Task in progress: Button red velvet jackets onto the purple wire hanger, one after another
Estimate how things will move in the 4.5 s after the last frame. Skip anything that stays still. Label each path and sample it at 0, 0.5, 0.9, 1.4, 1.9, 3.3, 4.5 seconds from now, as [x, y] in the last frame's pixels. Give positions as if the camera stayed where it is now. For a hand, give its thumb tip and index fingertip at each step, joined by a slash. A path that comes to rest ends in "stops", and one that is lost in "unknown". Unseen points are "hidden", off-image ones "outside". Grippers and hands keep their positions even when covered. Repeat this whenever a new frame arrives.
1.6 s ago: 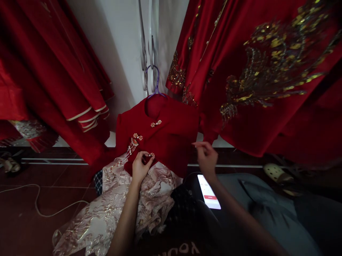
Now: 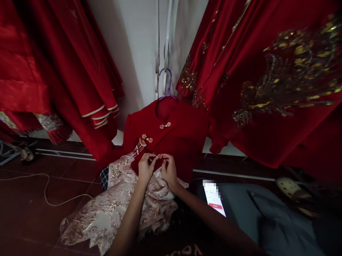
red velvet jacket: [167, 137] [167, 138] [167, 138] [167, 138] [167, 137] [167, 136] [124, 163]
pink brocade dress: [127, 206] [127, 206] [127, 206] [127, 206] [127, 206] [127, 206] [154, 180]
left hand: [157, 159]/[156, 157] [157, 158]/[156, 157] [155, 149]/[155, 148] [150, 139]/[150, 141] [166, 127]/[166, 126] [146, 117]/[147, 104] [122, 157]/[121, 154]
right hand: [165, 162]/[163, 156] [165, 162]/[164, 156] [165, 163]/[164, 161] [165, 163]/[163, 162] [166, 165]/[167, 166] [163, 113]/[171, 111] [202, 116]/[199, 117]

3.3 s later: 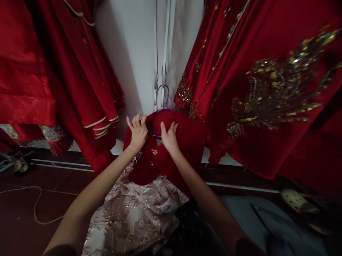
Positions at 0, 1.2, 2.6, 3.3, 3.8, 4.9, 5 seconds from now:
red velvet jacket: [165, 148] [122, 174] [125, 169] stops
pink brocade dress: [136, 215] [152, 193] [151, 194] [153, 191] stops
left hand: [145, 129]/[146, 117] [120, 169]/[120, 165] [165, 141]/[167, 141] [159, 150]/[162, 148] [160, 148]/[164, 146] [131, 138]/[132, 139] [132, 138]/[132, 139]
right hand: [161, 125]/[169, 122] [198, 128]/[195, 128] [187, 138]/[183, 137] [224, 128]/[221, 125] [220, 125]/[217, 123] [198, 114]/[199, 121] [198, 115]/[200, 121]

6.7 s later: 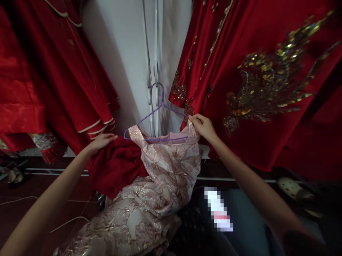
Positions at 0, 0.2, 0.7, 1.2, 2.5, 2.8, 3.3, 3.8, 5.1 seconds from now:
red velvet jacket: [115, 165] [123, 153] [134, 151] hidden [150, 133] [156, 139] [157, 139] [162, 143] [159, 143]
pink brocade dress: [153, 193] [153, 194] [154, 194] [134, 212] stops
left hand: [119, 137]/[120, 139] [132, 117]/[132, 119] [147, 117]/[142, 118] unknown
right hand: [191, 118]/[192, 123] [189, 120]/[192, 126] [180, 115]/[191, 123] [161, 134]/[158, 134] [207, 121]/[208, 114] [192, 117]/[190, 118] [173, 135]/[173, 134] [169, 138]/[163, 136] [166, 142]/[165, 136]

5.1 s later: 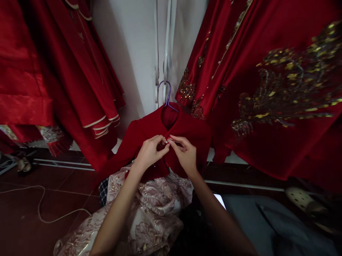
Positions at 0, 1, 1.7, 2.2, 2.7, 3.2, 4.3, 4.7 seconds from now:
left hand: [168, 146]/[169, 146] [167, 146]/[166, 147] [172, 145]/[172, 142] [163, 155]/[163, 159] [152, 155]/[155, 154] [152, 154]/[148, 150] [151, 151]/[149, 147] [152, 152]/[150, 148]
right hand: [172, 142]/[171, 136] [178, 161]/[178, 155] [188, 145]/[187, 146] [170, 160]/[166, 155] [159, 162]/[163, 155] [159, 153]/[160, 150] [156, 149]/[155, 147] [156, 148]/[155, 146]

